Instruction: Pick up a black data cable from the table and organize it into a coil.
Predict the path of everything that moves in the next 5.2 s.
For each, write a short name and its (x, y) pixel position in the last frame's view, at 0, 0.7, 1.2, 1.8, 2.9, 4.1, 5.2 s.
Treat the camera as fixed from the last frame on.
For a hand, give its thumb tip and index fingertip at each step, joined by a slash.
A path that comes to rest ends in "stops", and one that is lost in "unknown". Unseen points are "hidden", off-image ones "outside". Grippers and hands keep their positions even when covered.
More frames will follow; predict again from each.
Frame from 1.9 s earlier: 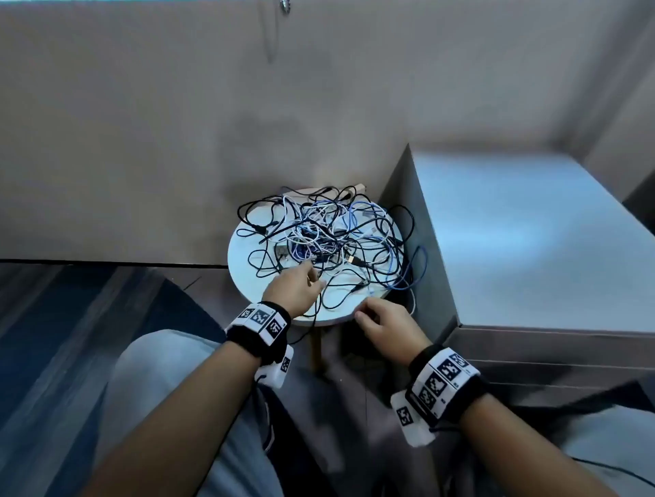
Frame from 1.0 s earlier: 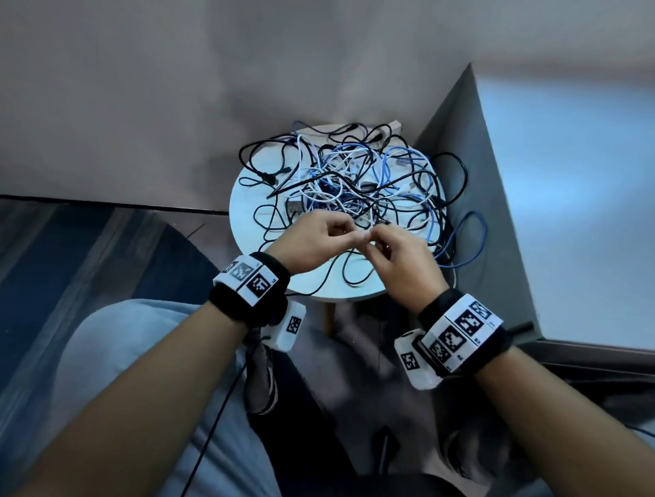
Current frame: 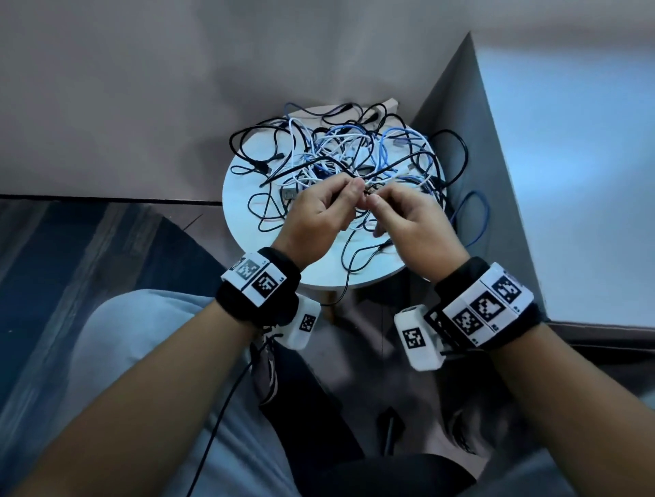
black data cable: (365, 193) (356, 157) (390, 222) (378, 176) (441, 134) (390, 160) (347, 207)
left hand: (356, 179)/(358, 207) (331, 161)/(333, 182) (372, 215)/(396, 198) (377, 201)/(375, 178) (372, 206)/(376, 218) (358, 159)/(374, 179) (317, 132)/(349, 138)
right hand: (367, 197)/(365, 208) (408, 176)/(404, 159) (342, 247)/(341, 262) (386, 185)/(367, 179) (463, 113)/(458, 111) (402, 170)/(384, 183) (351, 237)/(344, 232)

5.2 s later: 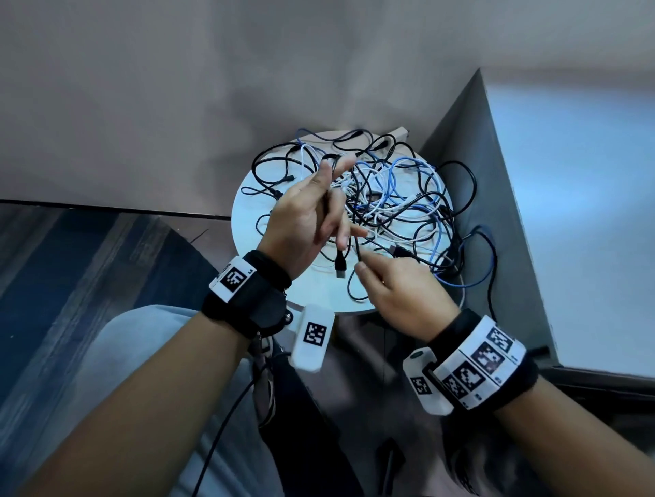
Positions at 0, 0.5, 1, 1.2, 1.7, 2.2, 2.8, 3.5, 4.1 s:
black data cable: (355, 236) (376, 212) (381, 210) (387, 214) (357, 196) (378, 228) (382, 230) (357, 207) (372, 217)
left hand: (329, 164)/(360, 169) (369, 204)/(376, 236) (373, 205)/(406, 219) (370, 204)/(390, 205) (360, 198)/(367, 179) (376, 226)/(366, 252) (373, 213)/(384, 242) (368, 214)/(362, 217) (364, 196)/(363, 229)
right hand: (359, 266)/(351, 259) (388, 210)/(391, 202) (394, 214)/(368, 223) (390, 225)/(359, 247) (352, 259)/(358, 281) (381, 231)/(383, 230) (397, 217)/(391, 214) (367, 267)/(353, 262) (387, 207)/(377, 224)

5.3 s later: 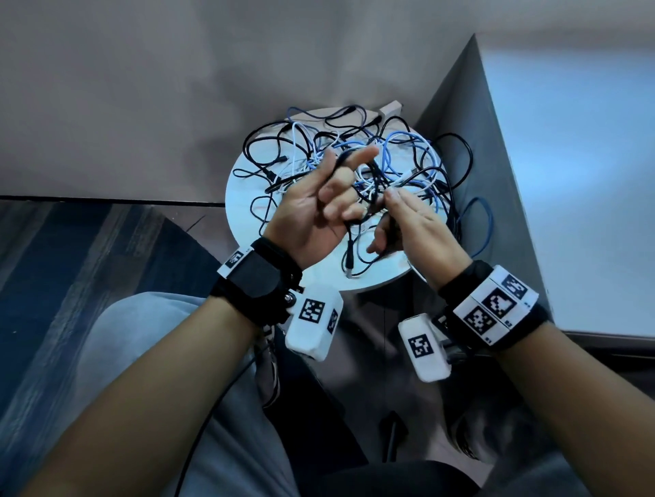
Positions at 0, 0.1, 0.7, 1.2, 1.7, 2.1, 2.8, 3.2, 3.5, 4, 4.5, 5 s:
black data cable: (366, 184) (348, 179) (363, 191) (366, 195) (319, 174) (347, 177) (316, 174) (360, 191) (374, 203) (371, 205) (375, 211) (380, 210)
left hand: (334, 153)/(379, 158) (317, 145)/(361, 146) (371, 185)/(367, 214) (342, 154)/(354, 176) (287, 125)/(320, 118) (359, 185)/(353, 197) (314, 137)/(330, 144) (373, 184)/(366, 217) (361, 164)/(364, 200) (360, 165)/(369, 193) (373, 176)/(375, 201) (356, 191)/(364, 198)
right hand: (388, 189)/(372, 212) (380, 200)/(366, 222) (388, 207)/(384, 207) (391, 174)/(392, 184) (353, 219)/(341, 203) (380, 209)/(373, 207) (336, 240)/(341, 255) (395, 184)/(386, 189) (390, 175)/(367, 171) (386, 176)/(380, 195) (394, 170)/(378, 211) (400, 178)/(406, 210)

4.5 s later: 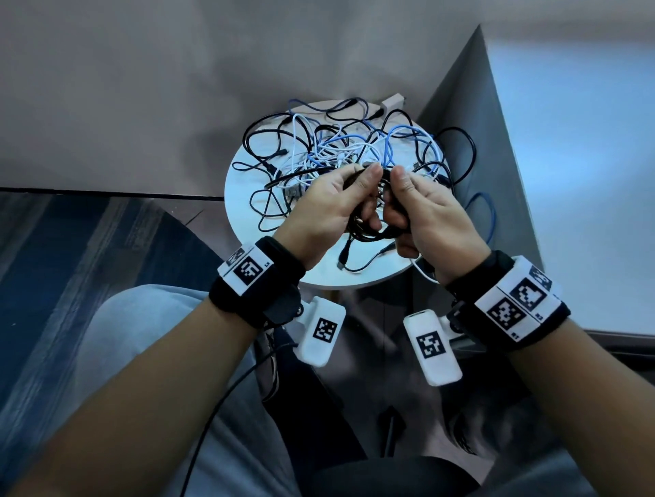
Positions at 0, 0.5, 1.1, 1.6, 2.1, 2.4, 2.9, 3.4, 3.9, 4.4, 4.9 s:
black data cable: (377, 205) (382, 204) (359, 211) (365, 215) (389, 204) (384, 202) (373, 186) (386, 186) (358, 186) (380, 177) (383, 171)
left hand: (375, 169)/(377, 195) (358, 184)/(366, 191) (361, 204)/(360, 197) (371, 210)/(382, 211) (379, 175)/(394, 173) (367, 170)/(374, 173) (352, 153)/(361, 168) (361, 159)/(365, 167) (346, 145)/(333, 157) (366, 173)/(366, 165) (371, 172)/(368, 161)
right hand: (397, 163)/(380, 205) (402, 171)/(409, 205) (374, 185)/(381, 215) (379, 182)/(382, 216) (411, 163)/(407, 194) (403, 192)/(376, 196) (404, 191)/(405, 199) (405, 175)/(384, 196) (396, 187)/(379, 191) (417, 165)/(406, 182) (406, 176)/(387, 182)

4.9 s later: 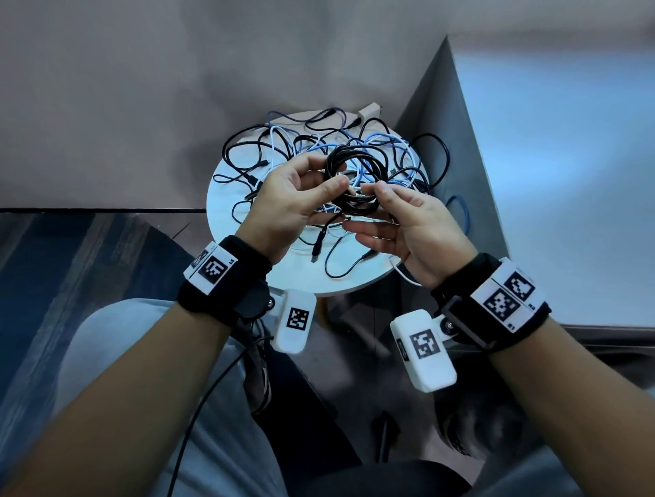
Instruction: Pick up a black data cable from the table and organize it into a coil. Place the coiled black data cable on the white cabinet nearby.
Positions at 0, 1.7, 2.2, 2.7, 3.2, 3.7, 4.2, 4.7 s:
black data cable: (355, 179) hidden hidden (509, 47) stops
black data cable: (346, 258) (346, 258) (346, 258) (346, 258) (362, 251) (371, 233) (349, 213) (373, 187)

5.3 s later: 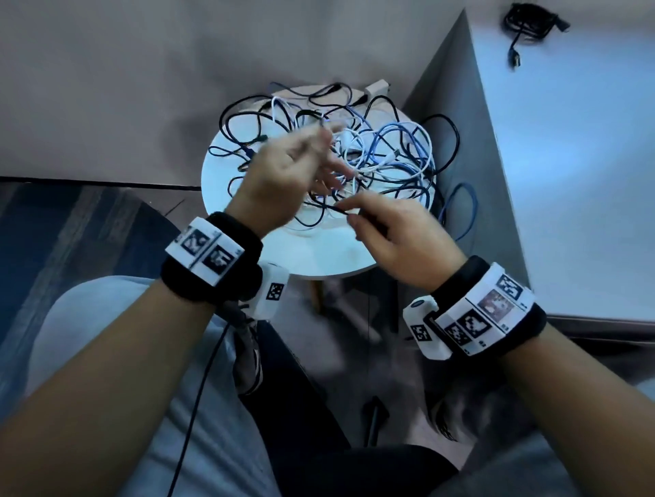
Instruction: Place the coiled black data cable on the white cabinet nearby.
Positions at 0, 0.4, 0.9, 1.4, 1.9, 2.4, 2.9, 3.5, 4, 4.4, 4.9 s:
black data cable: (330, 195) (364, 175) (275, 148) (343, 200) (328, 157) (327, 157) (317, 178) (293, 171) (297, 125) (325, 139) (330, 156)
left hand: (324, 126)/(347, 124) (349, 146)/(361, 185) (257, 90)/(304, 82) (353, 173)/(363, 209) (306, 113)/(361, 120) (340, 167)/(346, 153) (331, 158)/(320, 180) (302, 116)/(303, 144) (267, 83)/(287, 111) (309, 107)/(313, 140) (341, 149)/(336, 160)
right hand: (353, 212)/(338, 200) (395, 153)/(390, 147) (343, 221)/(331, 200) (373, 193)/(375, 186) (355, 199)/(344, 185) (343, 223)/(328, 212) (372, 204)/(370, 190) (376, 259)/(371, 241) (368, 235)/(355, 217) (347, 177)/(347, 162) (376, 165)/(347, 140)

